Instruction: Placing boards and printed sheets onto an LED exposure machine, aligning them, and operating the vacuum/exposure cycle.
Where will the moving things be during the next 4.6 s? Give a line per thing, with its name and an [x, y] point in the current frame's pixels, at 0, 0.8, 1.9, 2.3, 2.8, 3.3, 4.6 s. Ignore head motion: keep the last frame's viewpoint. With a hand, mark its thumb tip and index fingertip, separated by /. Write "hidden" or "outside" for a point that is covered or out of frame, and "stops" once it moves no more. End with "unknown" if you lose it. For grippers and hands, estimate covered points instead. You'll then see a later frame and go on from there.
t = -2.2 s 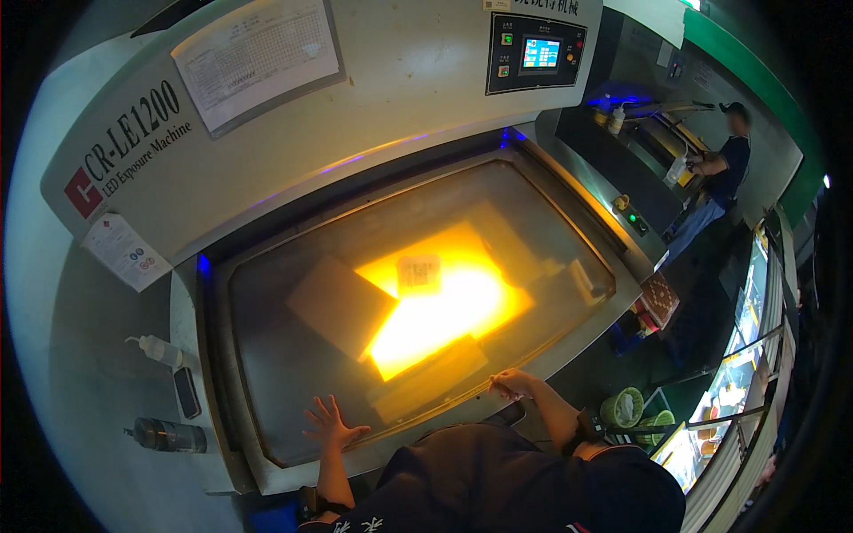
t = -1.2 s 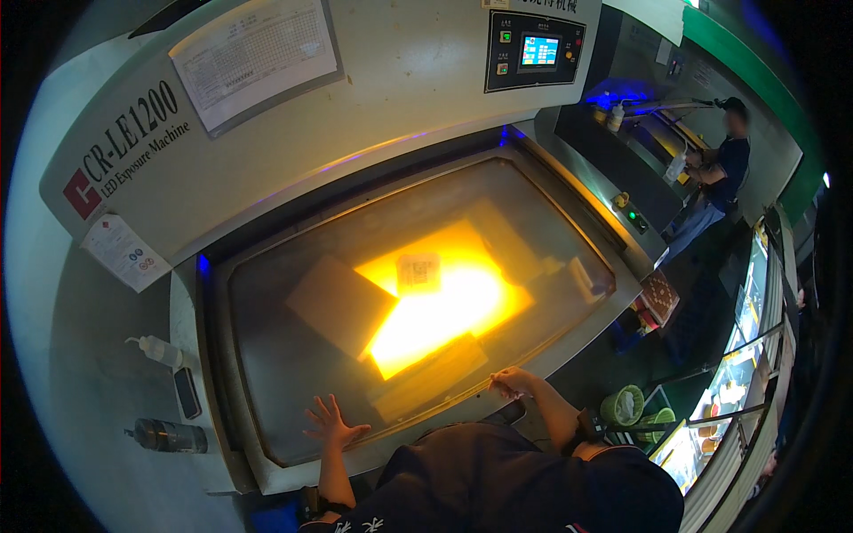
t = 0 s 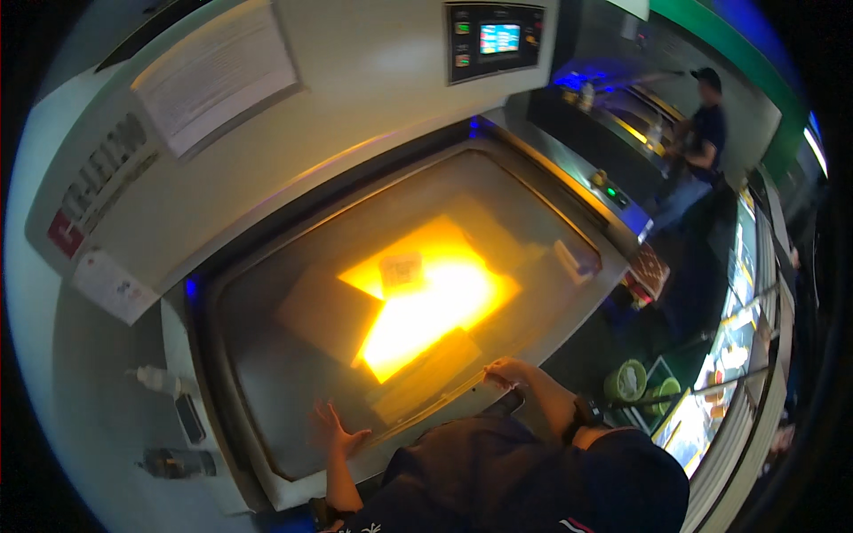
metal-framed translucent lid with black handle: [403, 304] [403, 304] [416, 242] [381, 195] [430, 221] [426, 303] [426, 334]
pale printed circuit board panel: hidden hidden [763, 403] [648, 317] [460, 296] [428, 269] [428, 269]
right hand: [486, 367]/[486, 381] [521, 382]/[516, 386] [735, 443]/[742, 431] [679, 372]/[676, 362] [474, 336]/[463, 320] [501, 374]/[489, 364] [479, 382]/[478, 372]

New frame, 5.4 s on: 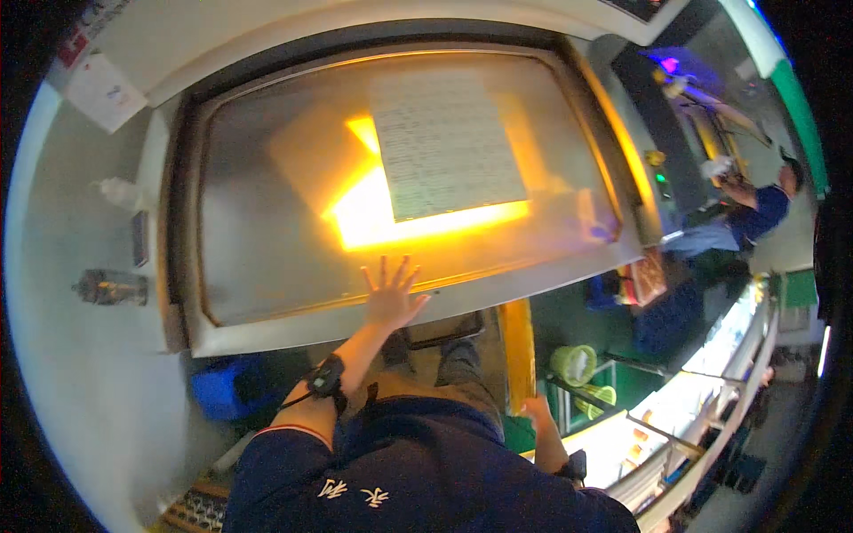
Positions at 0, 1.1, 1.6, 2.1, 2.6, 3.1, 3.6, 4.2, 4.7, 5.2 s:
metal-framed translucent lid with black handle: [407, 180] [427, 166] stops
yellow squeegee with blue edge: [517, 353] [451, 212] [406, 73] [496, 268] [454, 80] [484, 222] [522, 235] [487, 279] [423, 94] [505, 198]
left hand: [429, 297]/[420, 266] [393, 234]/[400, 206] [353, 90]/[361, 71] [438, 281]/[447, 253] [411, 91]/[422, 71] [430, 239]/[438, 212] [481, 278]/[478, 248] [425, 306]/[445, 272] [391, 132]/[390, 103] [451, 221]/[457, 195]
right hand: [525, 399]/[526, 389] [502, 212]/[486, 195] [454, 81]/[436, 60] [551, 249]/[530, 235] [508, 87]/[488, 69] [545, 212]/[524, 197] [643, 209]/[657, 192] [641, 210]/[660, 199] [557, 367]/[571, 341] [567, 370]/[572, 358]

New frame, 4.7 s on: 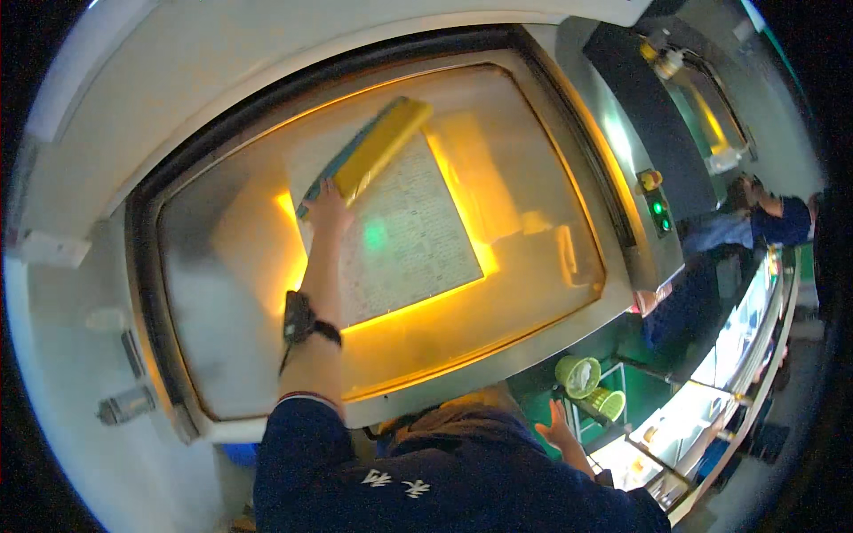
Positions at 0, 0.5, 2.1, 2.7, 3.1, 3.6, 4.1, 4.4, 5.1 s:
metal-framed translucent lid with black handle: hidden hidden [315, 154] [327, 236] [316, 303] [243, 311] [177, 254] stops
yellow squeegee with blue edge: [367, 153] [472, 265] [391, 338] [396, 344] stops
dark glossy board with copper edges: hidden hidden [248, 203] [248, 203] [248, 203] [248, 203] [280, 257] [291, 254] [407, 437]
left hand: [336, 208]/[330, 174] [408, 303]/[414, 272] [364, 360]/[372, 335] [343, 357]/[357, 352] [339, 428]/[358, 429] [286, 439]/[307, 424] [258, 361]/[232, 335] [262, 395]/[237, 363] [243, 373]/[229, 347]
right hand: [537, 426]/[555, 397] [552, 423]/[561, 407] [433, 330]/[436, 315] [424, 356]/[419, 356] [446, 431]/[437, 410] [486, 455]/[469, 391] [349, 314]/[367, 283] [346, 300]/[377, 297] [392, 508]/[390, 498]

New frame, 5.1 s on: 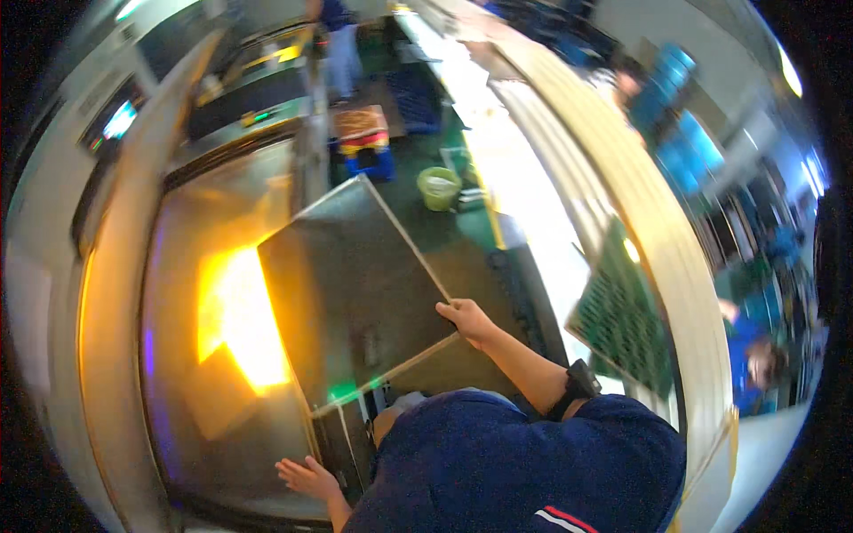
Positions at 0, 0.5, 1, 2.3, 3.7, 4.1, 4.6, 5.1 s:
metal-framed translucent lid with black handle: [117, 273] [117, 273] [117, 273] [117, 273] [117, 273] [117, 273] [108, 265] [155, 286]
dark glossy board with copper edges: [355, 293] [582, 306] [613, 321] [619, 295] stops
left hand: [306, 456]/[282, 461] [290, 450]/[267, 454] [289, 452]/[266, 455] [302, 453]/[279, 456] [247, 413]/[224, 414] [92, 236]/[61, 212] [106, 189]/[90, 178] [172, 212]/[151, 195]
right hand: [438, 311]/[438, 319] [549, 364]/[542, 366] [575, 331]/[562, 334] [529, 342]/[523, 345] [353, 357]/[350, 354] [393, 318]/[388, 317] [418, 327]/[414, 324] [416, 334]/[411, 331]

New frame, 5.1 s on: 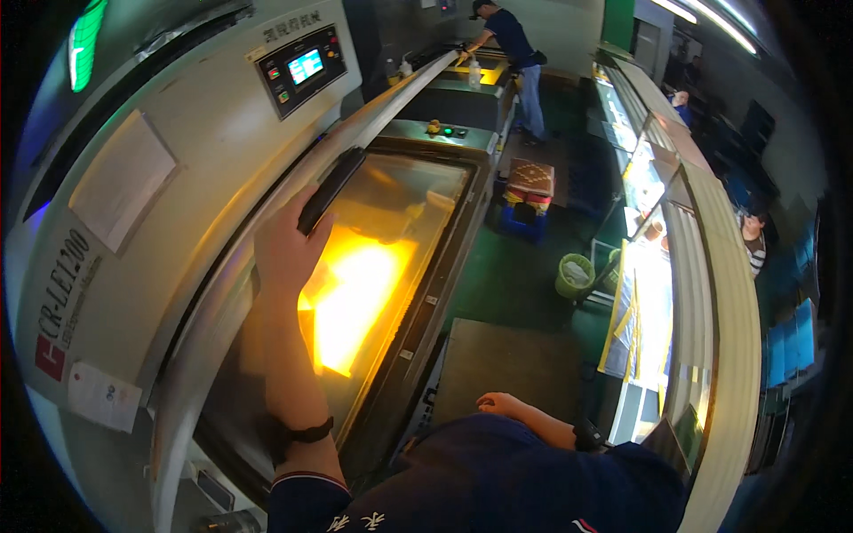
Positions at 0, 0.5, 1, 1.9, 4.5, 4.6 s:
metal-framed translucent lid with black handle: [273, 240] [303, 240] [303, 243] [244, 202] [200, 232] [203, 238]
pale printed circuit board panel: hidden hidden hidden hidden [604, 162] [547, 161]
left hand: [329, 216]/[313, 188] [358, 263]/[350, 231] [357, 266]/[352, 235] [250, 136]/[234, 127] [133, 239]/[126, 230] [153, 224]/[147, 215]
right hand: [479, 408]/[477, 402] [467, 409]/[464, 401] [472, 407]/[470, 401] [482, 406]/[481, 400] [640, 211]/[634, 199] [602, 196]/[593, 186]

